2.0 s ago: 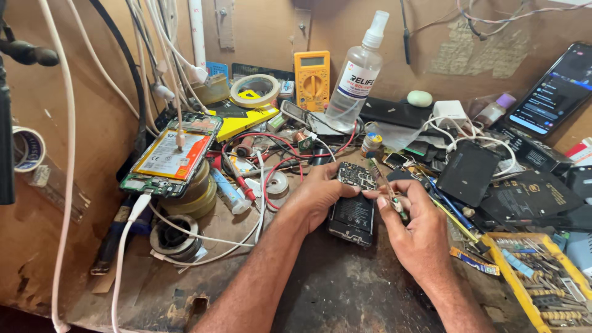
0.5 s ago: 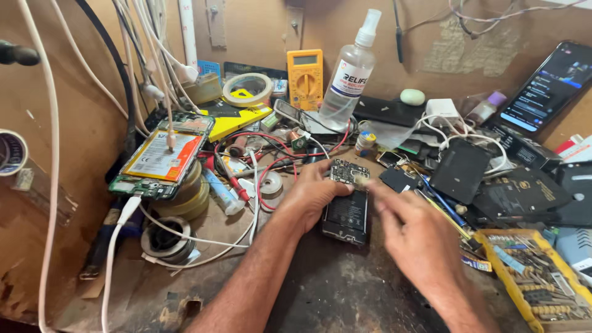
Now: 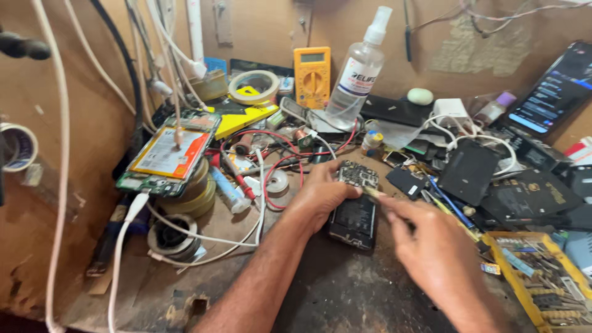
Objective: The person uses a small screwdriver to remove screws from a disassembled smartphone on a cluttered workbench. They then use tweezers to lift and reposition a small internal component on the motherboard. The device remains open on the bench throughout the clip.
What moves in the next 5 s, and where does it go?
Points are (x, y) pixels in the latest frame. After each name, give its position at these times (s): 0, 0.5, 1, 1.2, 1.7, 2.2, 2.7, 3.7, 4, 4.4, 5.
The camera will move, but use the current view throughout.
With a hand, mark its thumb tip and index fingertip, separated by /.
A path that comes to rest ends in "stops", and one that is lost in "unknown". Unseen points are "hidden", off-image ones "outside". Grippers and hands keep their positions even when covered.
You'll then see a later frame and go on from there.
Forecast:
opened black smartphone with exposed motherboard: (355, 205) (356, 204) (356, 204) (355, 205) (356, 205) (357, 205) (356, 195) stops
small cleaning brush: (388, 204) (394, 198) (397, 199) (387, 200) (394, 196) (392, 205) (407, 172) (393, 200) (396, 200) (404, 205) (390, 201)
left hand: (361, 190)/(361, 163) (359, 192)/(360, 166) (362, 191)/(360, 161) (360, 190)/(360, 164) (361, 191)/(362, 167) (363, 190)/(365, 166) (359, 181)/(362, 156) (360, 182)/(347, 155) (365, 179)/(365, 154) (364, 178)/(364, 157) (360, 182)/(362, 159)
right hand: (388, 215)/(380, 194) (388, 205)/(388, 190) (395, 212)/(390, 194) (390, 209)/(385, 190) (392, 201)/(389, 181) (386, 208)/(386, 195) (410, 187)/(408, 167) (394, 204)/(390, 189) (397, 211)/(396, 197) (401, 214)/(400, 201) (389, 203)/(387, 186)

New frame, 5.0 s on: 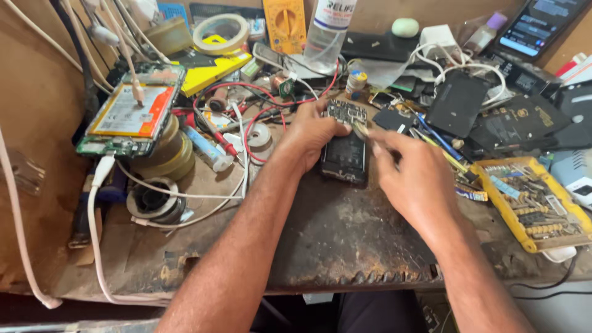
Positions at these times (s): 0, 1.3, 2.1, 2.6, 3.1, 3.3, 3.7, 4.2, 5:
small cleaning brush: (377, 142) (371, 142) (379, 148) (375, 145) (379, 153) (383, 140) (408, 132) (387, 107) (381, 110)
right hand: (377, 145)/(374, 128) (373, 148)/(371, 131) (378, 154)/(373, 136) (375, 154)/(371, 139) (382, 162)/(380, 146) (382, 150)/(383, 128) (405, 145)/(407, 128) (365, 120)/(373, 116) (357, 126)/(373, 114)

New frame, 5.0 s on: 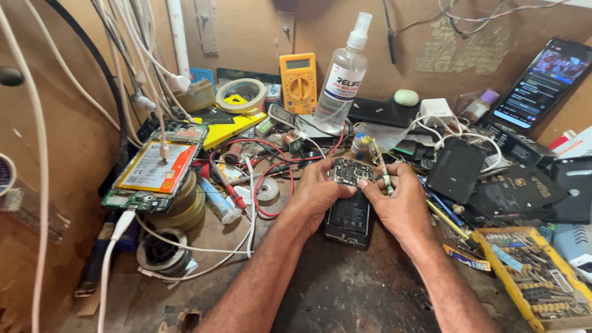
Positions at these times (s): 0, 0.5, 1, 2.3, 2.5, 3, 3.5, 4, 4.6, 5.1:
small cleaning brush: (384, 169) (389, 168) (403, 167) (377, 168) (381, 166) (375, 167) stops
left hand: (353, 193)/(354, 165) (354, 190)/(354, 163) (350, 192)/(356, 167) (356, 194)/(363, 167) (355, 195)/(366, 167) (358, 195)/(367, 168) (359, 195)/(367, 170) stops
right hand: (361, 183)/(377, 171) (364, 184)/(377, 171) (376, 178)/(384, 173) (364, 181)/(358, 181) (366, 180)/(361, 176) (361, 180)/(355, 177) stops

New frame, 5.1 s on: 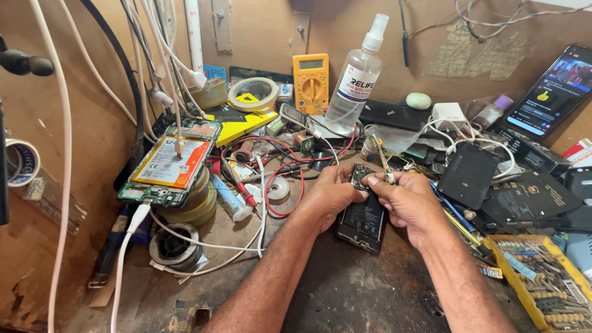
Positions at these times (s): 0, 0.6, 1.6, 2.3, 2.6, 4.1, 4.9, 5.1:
opened black smartphone with exposed motherboard: (365, 209) (365, 209) (364, 208) (363, 210) (362, 210) (332, 185) (351, 205) (352, 205)
small cleaning brush: (386, 166) (388, 165) (379, 161) (390, 169) (393, 170) (403, 171) (414, 166) (415, 166)
left hand: (365, 197)/(374, 177) (365, 197)/(374, 175) (366, 196)/(376, 176) (364, 197)/(375, 175) (364, 197)/(375, 176) (337, 171)/(337, 151) (363, 201)/(351, 170) (365, 200)/(348, 174)
right hand: (370, 181)/(366, 183) (370, 181)/(367, 180) (365, 177)/(365, 189) (373, 181)/(369, 184) (376, 183)/(371, 185) (375, 196)/(405, 185) (399, 171)/(418, 179) (399, 172)/(417, 179)

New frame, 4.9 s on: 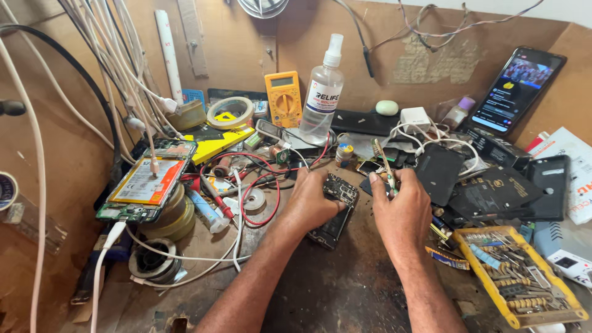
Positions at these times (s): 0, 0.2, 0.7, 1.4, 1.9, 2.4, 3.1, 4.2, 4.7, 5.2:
small cleaning brush: (387, 169) (387, 169) (384, 170) (380, 172) (364, 171) (354, 191) (348, 200) (351, 204) (350, 204) (357, 196)
left hand: (343, 206)/(331, 177) (345, 205)/(329, 182) (329, 189)/(327, 163) (332, 184)/(330, 165) (321, 188)/(323, 162) (321, 187)/(313, 163) (324, 185)/(304, 159) stops
right hand: (373, 175)/(392, 181) (373, 176)/(391, 182) (371, 171)/(388, 180) (368, 174)/(385, 181) (366, 174)/(370, 177) (357, 197)/(358, 185) (349, 206)/(349, 194) (351, 208)/(354, 201) (353, 208)/(356, 201) (356, 198)/(361, 194)

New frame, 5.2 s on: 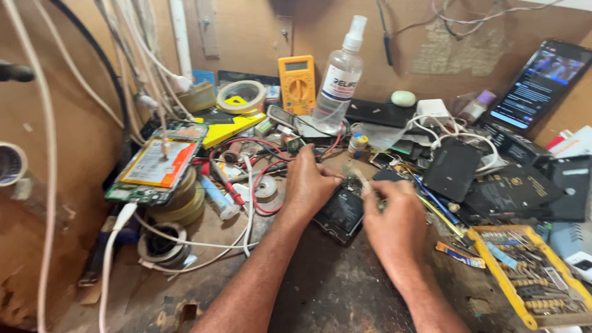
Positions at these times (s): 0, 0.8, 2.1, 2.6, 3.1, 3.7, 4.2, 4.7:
small cleaning brush: (368, 188) (387, 183) (381, 181) (368, 196) (367, 196) (371, 201) (381, 200) (374, 193)
left hand: (334, 176)/(312, 143) (334, 194)/(359, 153) (320, 211)/(343, 166) (329, 212)/(338, 195) stops
right hand: (368, 190)/(373, 187) (373, 194)/(383, 190) (373, 186)/(382, 184) (367, 206)/(360, 188) (365, 204)/(360, 188) (370, 210)/(370, 199) (377, 202)/(376, 195) (374, 199)/(371, 187)

